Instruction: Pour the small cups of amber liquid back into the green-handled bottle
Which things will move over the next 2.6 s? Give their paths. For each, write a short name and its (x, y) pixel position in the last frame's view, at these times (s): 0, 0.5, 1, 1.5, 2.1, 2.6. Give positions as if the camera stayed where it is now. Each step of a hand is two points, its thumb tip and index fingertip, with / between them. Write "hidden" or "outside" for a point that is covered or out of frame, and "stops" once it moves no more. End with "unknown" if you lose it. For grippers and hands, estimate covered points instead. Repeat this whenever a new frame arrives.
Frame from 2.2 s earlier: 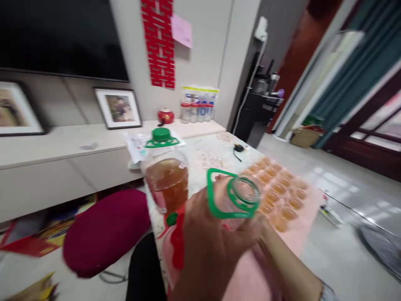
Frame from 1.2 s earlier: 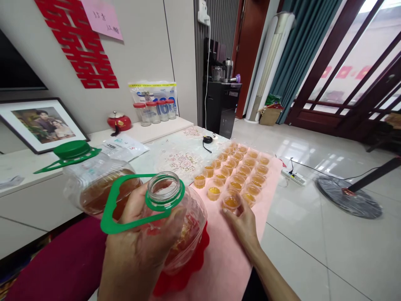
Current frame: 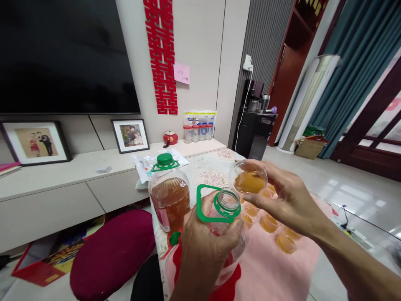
small clear plastic cup: (249, 178) (244, 179) (242, 179) (239, 181) (231, 184) (227, 186)
right hand: (245, 191)/(243, 165) (251, 184)/(240, 161) (258, 183)/(238, 160) (262, 180)/(233, 162) (254, 180)/(221, 169) (240, 178)/(216, 170)

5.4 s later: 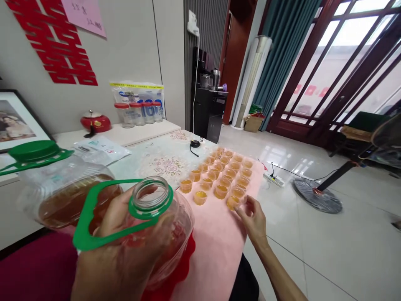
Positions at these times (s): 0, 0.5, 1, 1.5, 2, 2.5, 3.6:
small clear plastic cup: (233, 202) (239, 200) (231, 189) (184, 156) (172, 158) (168, 161) (148, 168)
left hand: (163, 210)/(154, 200) (164, 203)/(153, 195) (164, 205)/(155, 195) (164, 207)/(164, 190) (165, 209)/(163, 188) (167, 208)/(166, 188) (161, 211)/(160, 189)
right hand: (236, 204)/(245, 197) (231, 200)/(238, 192) (217, 197)/(223, 177) (173, 171)/(165, 141) (172, 163)/(140, 138) (172, 159)/(135, 136) (135, 173)/(96, 154)

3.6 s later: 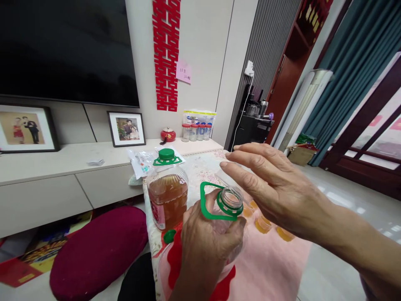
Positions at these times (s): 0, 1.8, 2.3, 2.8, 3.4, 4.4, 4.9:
open clear bottle with green handle: (224, 235) (216, 233) (225, 231) (228, 231) (226, 234) stops
small clear plastic cup: (250, 220) (250, 220) (250, 220) (244, 218) (256, 212) (251, 179) (246, 180)
left hand: (232, 216)/(228, 198) (253, 222)/(234, 202) (237, 217)/(228, 211) (233, 210)/(222, 197) (233, 214)/(221, 202) (233, 215)/(228, 200) (234, 216)/(230, 199)
right hand: (246, 182)/(228, 167) (196, 201)/(197, 190) (252, 218)/(254, 206) (238, 220)/(243, 211) (249, 218)/(251, 204) (256, 186)/(247, 163) (258, 182)/(244, 162)

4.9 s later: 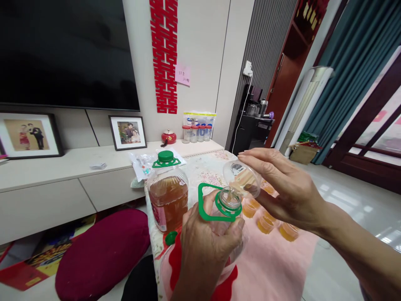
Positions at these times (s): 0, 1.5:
right hand: (255, 182)/(240, 162) (252, 180)/(229, 170)

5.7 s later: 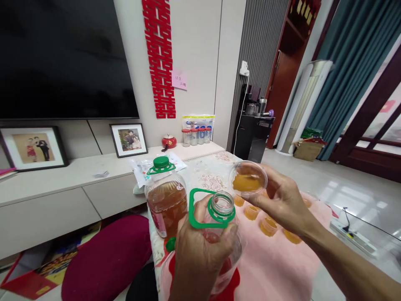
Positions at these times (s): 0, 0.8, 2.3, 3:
small clear plastic cup: (247, 180) (239, 179) (228, 186) (225, 186)
right hand: (243, 190)/(240, 167) (246, 184)/(234, 164) (246, 176)/(223, 169) (235, 187)/(213, 173)

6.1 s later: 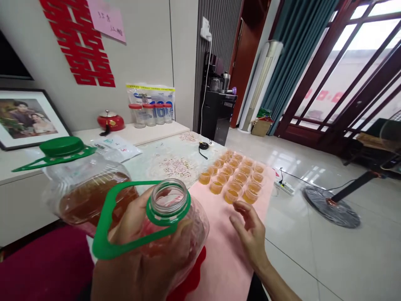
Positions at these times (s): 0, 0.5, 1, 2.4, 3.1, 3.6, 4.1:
small clear plastic cup: (231, 195) (234, 194) (236, 196) (185, 164) (177, 167) (173, 172) (153, 183)
left hand: (185, 214)/(177, 201) (182, 216)/(168, 201) (179, 213)/(168, 199) (184, 216)/(180, 192) (184, 217)/(181, 193) (183, 216)/(180, 192) (182, 215)/(178, 188)
right hand: (231, 215)/(234, 203) (228, 197)/(234, 188) (230, 199)/(235, 187) (205, 172)/(177, 140) (199, 169)/(172, 137) (199, 163)/(166, 137) (186, 166)/(145, 151)

